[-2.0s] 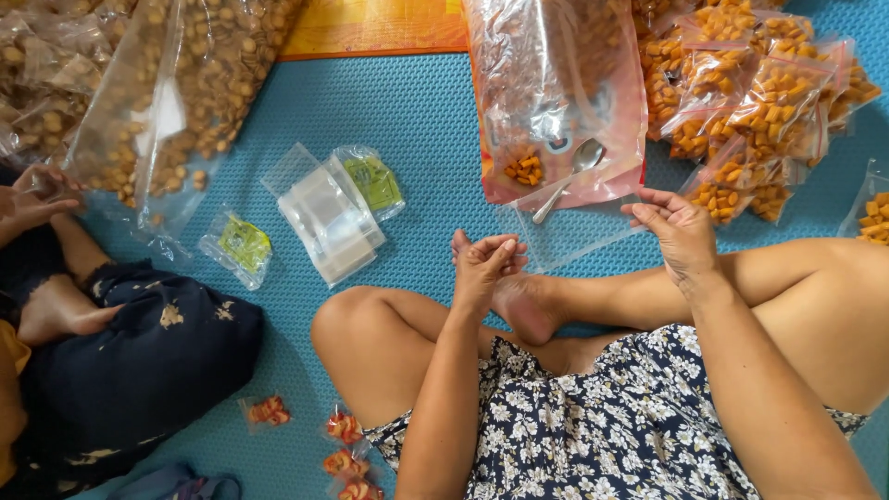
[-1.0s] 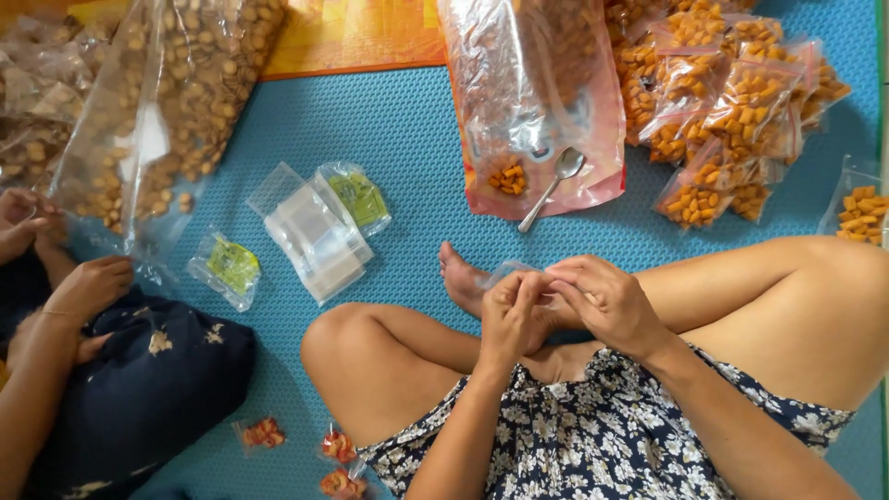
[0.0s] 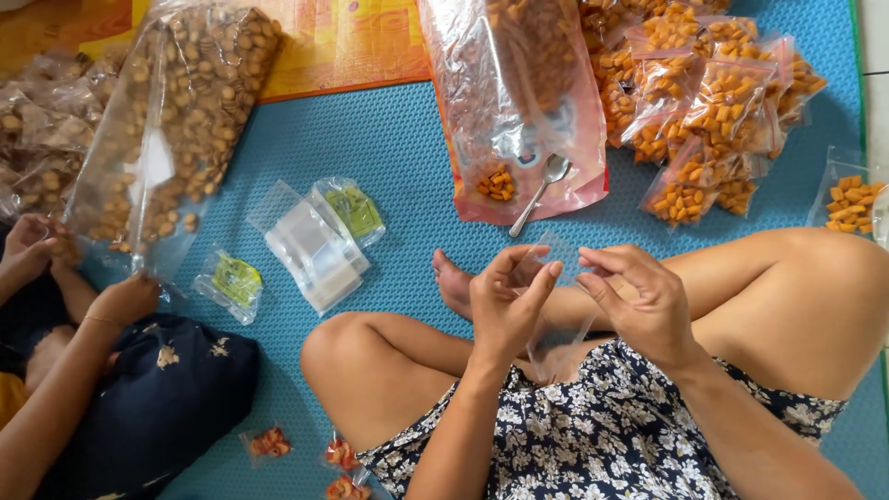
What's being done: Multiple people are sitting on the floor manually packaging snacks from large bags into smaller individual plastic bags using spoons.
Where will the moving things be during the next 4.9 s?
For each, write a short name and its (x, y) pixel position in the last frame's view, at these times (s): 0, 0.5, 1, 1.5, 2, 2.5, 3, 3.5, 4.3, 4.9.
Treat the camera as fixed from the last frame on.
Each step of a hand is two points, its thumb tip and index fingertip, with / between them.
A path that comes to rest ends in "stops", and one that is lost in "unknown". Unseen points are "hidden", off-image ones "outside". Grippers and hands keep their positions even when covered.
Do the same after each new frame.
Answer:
small clear zip bag: (558, 303) (561, 304) (555, 299) (546, 272) (530, 238) (520, 266) (509, 240) (525, 239) (477, 238) (483, 259)
left hand: (562, 268)/(549, 251) (555, 264)/(543, 248) (561, 266)/(553, 250) (559, 262)/(531, 250) (573, 266)/(564, 276) (560, 287)/(549, 292) (544, 276)/(540, 288) (538, 251)/(519, 262) (541, 281)/(531, 188) (510, 282)/(496, 218)
right hand: (575, 276)/(579, 252) (579, 270)/(573, 254) (578, 279)/(571, 277) (577, 277)/(571, 281) (569, 283)/(578, 265) (564, 283)/(559, 273) (548, 271)/(537, 261) (547, 229)/(546, 225) (556, 234)/(529, 235) (540, 261)/(525, 241)

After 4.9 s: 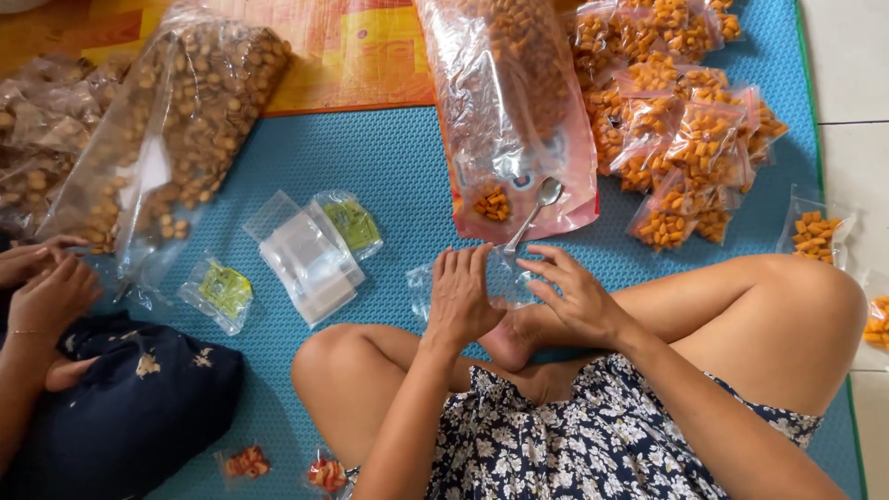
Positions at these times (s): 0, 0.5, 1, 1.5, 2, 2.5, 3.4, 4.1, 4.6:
small clear zip bag: (475, 283) (488, 315) (490, 317) (446, 278) (442, 269) (440, 273) (438, 264) stops
left hand: (499, 307)/(490, 244) (514, 352)/(525, 286) (527, 356)/(536, 290) (490, 304)/(477, 254) (479, 263)/(456, 231) (476, 264)/(453, 234) (473, 256)/(448, 227) (471, 254)/(447, 226) (482, 261)/(455, 226)
right hand: (531, 286)/(517, 267) (531, 355)/(526, 332) (540, 350)/(530, 330) (524, 266)/(530, 256) (532, 246)/(543, 248) (535, 247)/(545, 245) (569, 146)/(571, 139) (530, 206)/(538, 210) (583, 230)/(573, 211)

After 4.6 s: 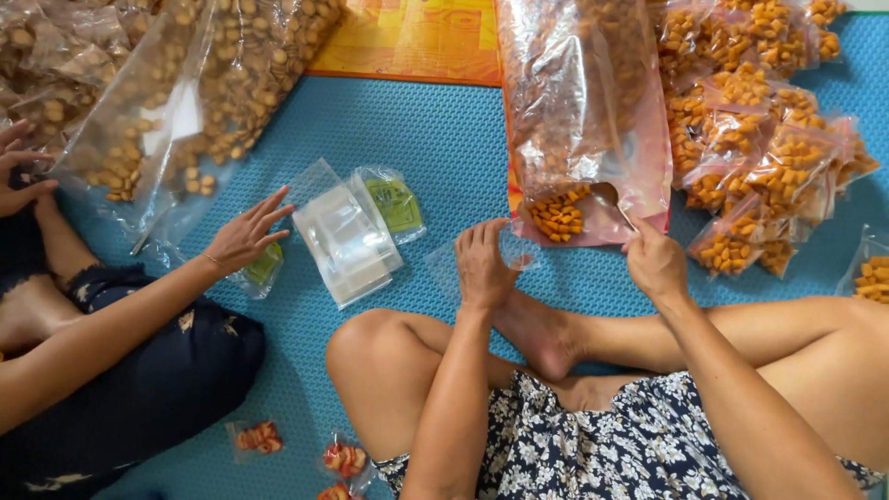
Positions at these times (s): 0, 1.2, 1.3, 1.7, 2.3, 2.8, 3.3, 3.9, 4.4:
metal spoon: (621, 212) (594, 221) (593, 224) (555, 245) (616, 228) (567, 228) (600, 229) (533, 252) (612, 272)
right hand: (638, 242)/(628, 220) (625, 236)/(614, 222) (626, 239)/(613, 224) (598, 260)/(578, 247) (631, 257)/(621, 236) (584, 239)/(578, 227) (625, 245)/(613, 229) (569, 287)/(548, 260) (643, 291)/(620, 277)

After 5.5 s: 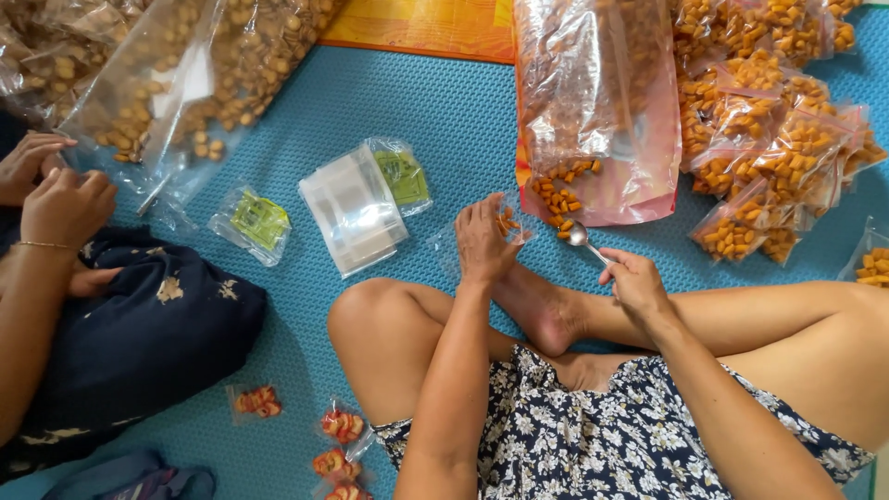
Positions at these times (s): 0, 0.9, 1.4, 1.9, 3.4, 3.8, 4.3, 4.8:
small clear zip bag: (483, 235) (483, 234) (483, 235) (481, 231) (617, 260) (645, 270) (637, 284) (636, 289)
metal spoon: (592, 249) (574, 230) (576, 212) (585, 204) (611, 213) stops
left hand: (530, 238)/(502, 195) (530, 237)/(503, 196) (531, 236)/(501, 196) (531, 232)/(497, 194) (616, 272)/(608, 229) (616, 274)/(626, 245) (612, 260)/(624, 248) (644, 285)/(642, 262)
right hand: (612, 266)/(600, 252) (598, 250)/(588, 233) (597, 254)/(586, 222) (538, 236)/(539, 227) (659, 241)/(665, 222) (688, 273)/(697, 209) (668, 279)/(685, 209) (666, 278)/(663, 266)

